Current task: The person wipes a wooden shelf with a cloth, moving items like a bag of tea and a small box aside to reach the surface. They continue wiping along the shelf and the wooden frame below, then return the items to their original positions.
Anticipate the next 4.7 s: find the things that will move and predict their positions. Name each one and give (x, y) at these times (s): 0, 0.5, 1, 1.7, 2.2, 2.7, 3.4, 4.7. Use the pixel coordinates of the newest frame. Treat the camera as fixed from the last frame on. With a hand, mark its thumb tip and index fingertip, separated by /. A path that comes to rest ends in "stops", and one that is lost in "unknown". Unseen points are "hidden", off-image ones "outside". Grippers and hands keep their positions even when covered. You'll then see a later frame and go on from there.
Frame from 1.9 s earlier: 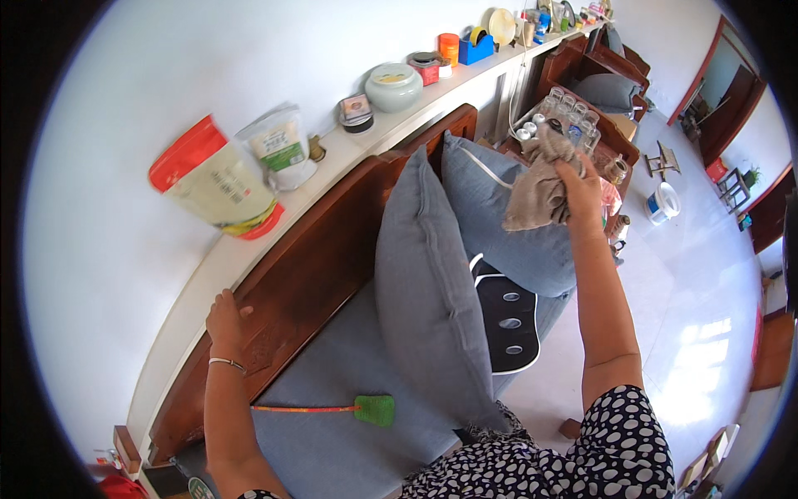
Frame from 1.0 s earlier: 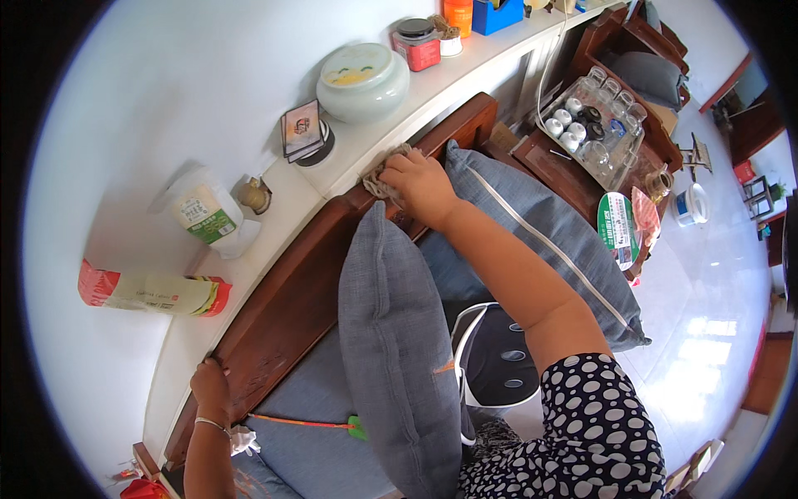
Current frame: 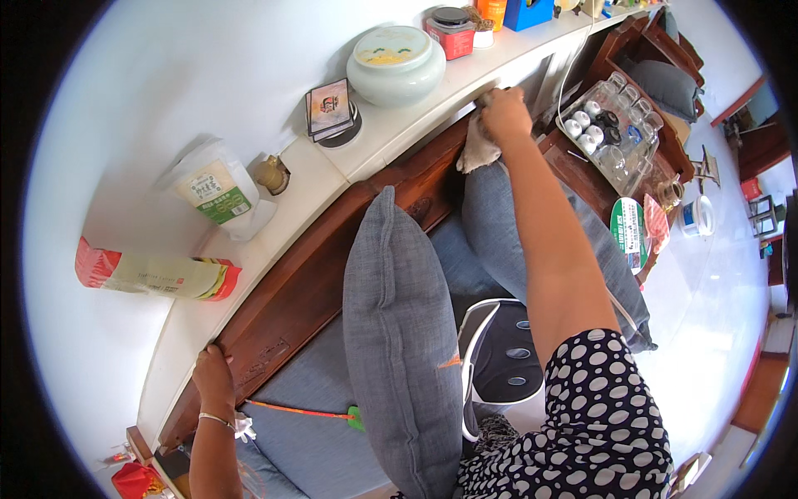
gray-brown cleaning cloth: (479, 137) (402, 166) (396, 171) (441, 151) (311, 282) (360, 226) (286, 305) (329, 238)
left hand: (227, 354)/(214, 351) (230, 350)/(218, 350) (233, 349)/(221, 349) (228, 336)/(227, 337) (231, 332)/(229, 326) (234, 333)/(231, 328) (234, 328)/(233, 325) (235, 334)/(231, 334)
right hand: (489, 107)/(491, 99) (408, 183)/(402, 162) (392, 183)/(383, 177) (466, 116)/(439, 71) (292, 246)/(301, 210) (345, 208)/(358, 185) (274, 279)/(270, 260) (325, 248)/(326, 224)

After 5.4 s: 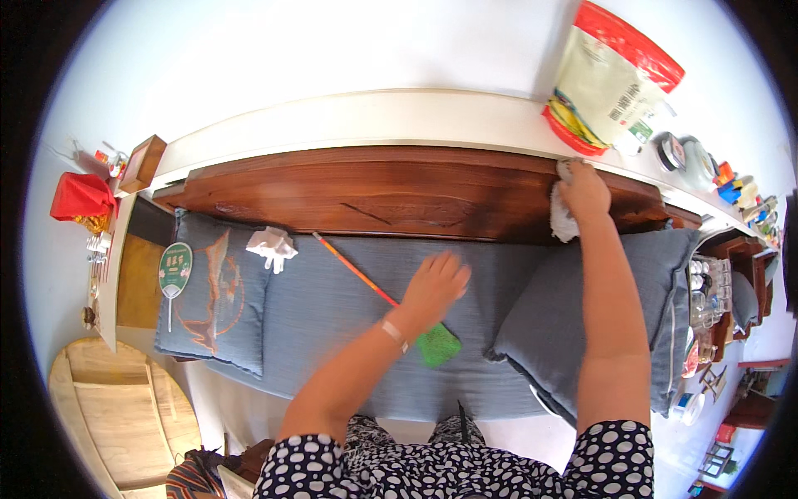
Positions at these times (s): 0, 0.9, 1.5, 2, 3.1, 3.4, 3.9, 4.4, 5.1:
gray-brown cleaning cloth: (564, 205) (330, 175) (251, 163) (462, 177) (276, 176) (226, 180) (199, 181) (188, 189) (174, 193)
left hand: (459, 291)/(461, 268) (281, 412)/(278, 404) (277, 407)/(272, 400) (276, 420)/(271, 414) (224, 364)/(222, 359) (207, 341)/(204, 338) stops
right hand: (565, 186)/(573, 170) (327, 166)/(335, 156) (256, 173)/(258, 164) (472, 173)/(470, 152) (279, 181)/(275, 160) (229, 190)/(225, 169) (198, 191)/(200, 186) (188, 198)/(188, 192) (164, 202)/(164, 197)

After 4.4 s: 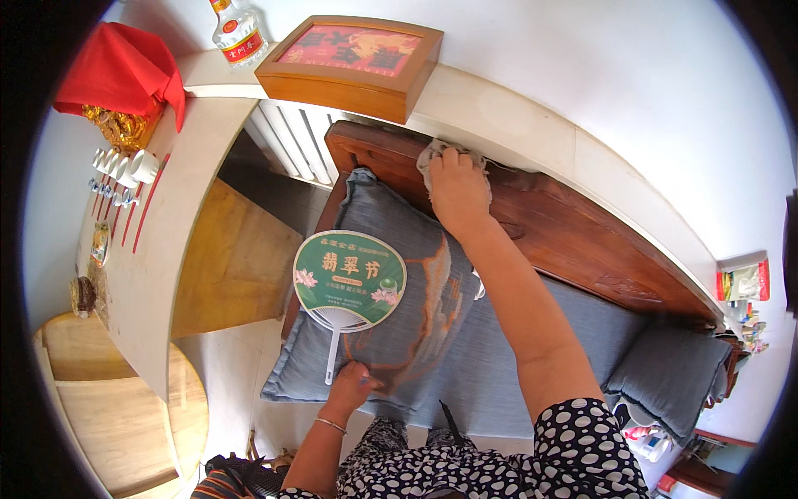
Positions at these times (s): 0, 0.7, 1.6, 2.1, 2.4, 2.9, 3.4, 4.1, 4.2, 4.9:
gray-brown cleaning cloth: (444, 165) (373, 145) (447, 170) (386, 143) (372, 133) (376, 125) (360, 158) (468, 245) (491, 267) (458, 182)
left hand: (375, 383)/(365, 376) (375, 382)/(365, 377) (373, 379)/(365, 374) (379, 382)/(371, 377) (381, 383)/(371, 378) (386, 380)/(376, 374) (390, 376)/(384, 368) (384, 372)/(379, 369) (384, 372)/(379, 367) (377, 377)/(370, 376)
right hand: (438, 180)/(440, 169) (340, 150)/(339, 139) (448, 182)/(453, 170) (347, 141)/(354, 126) (339, 138)/(347, 133) (342, 132)/(345, 125) (336, 133)/(340, 131) (468, 229)/(469, 215) (492, 242)/(493, 229) (458, 183)/(457, 163)

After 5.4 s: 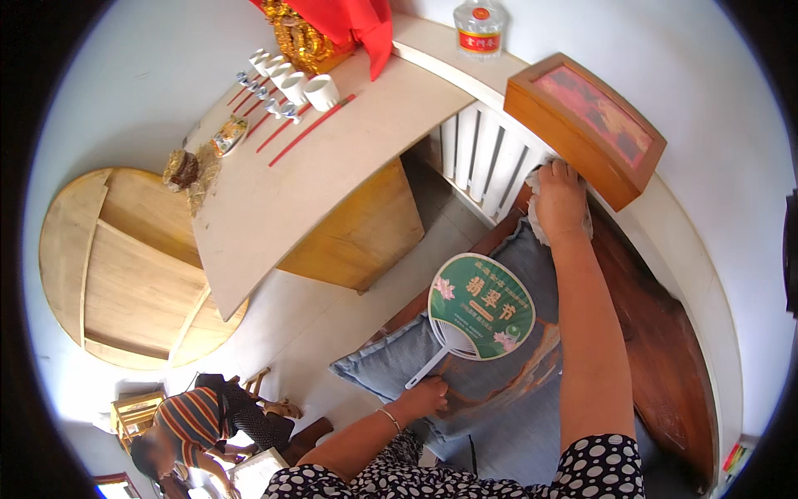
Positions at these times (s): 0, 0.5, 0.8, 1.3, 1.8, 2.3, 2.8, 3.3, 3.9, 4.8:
gray-brown cleaning cloth: (545, 205) (579, 229) (607, 267) (606, 274) (696, 345) (716, 377) (691, 304) (639, 210) (717, 397) (636, 204)
left hand: (444, 405)/(440, 396) (448, 402)/(446, 391) (444, 407)/(444, 397) (420, 428)/(419, 424) (490, 403)/(493, 398) (581, 255)/(585, 240) (589, 253)/(584, 237) (584, 247)/(581, 232) (587, 247)/(583, 235) (589, 250)/(586, 237)
right hand: (542, 189)/(546, 179) (582, 241)/(587, 217) (611, 281)/(618, 255) (608, 276)/(621, 255) (722, 345)/(729, 334) (717, 371)/(739, 367) (697, 297)/(707, 292) (637, 205)/(647, 194) (721, 396)/(727, 399) (633, 200)/(642, 192)

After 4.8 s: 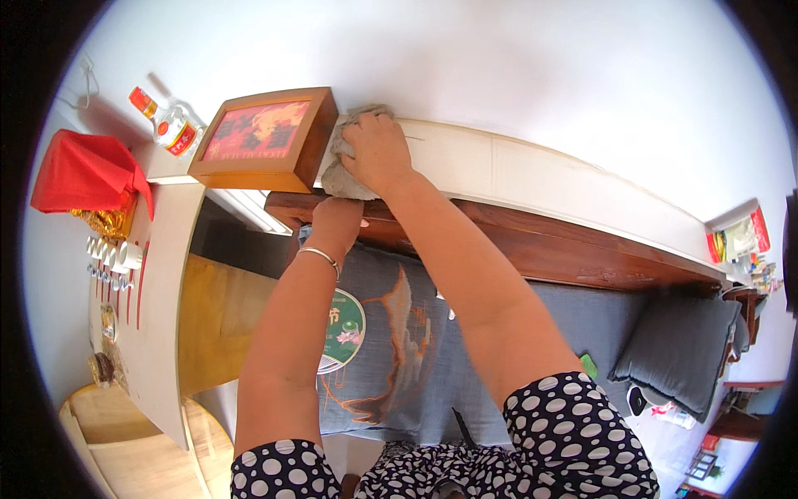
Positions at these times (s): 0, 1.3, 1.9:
gray-brown cleaning cloth: (352, 156) (457, 174) (457, 174)
left hand: (361, 218)/(351, 210) (316, 190)/(315, 193) (249, 154)/(265, 162)
right hand: (345, 155)/(351, 141) (454, 167)/(462, 152) (454, 166)/(463, 152)

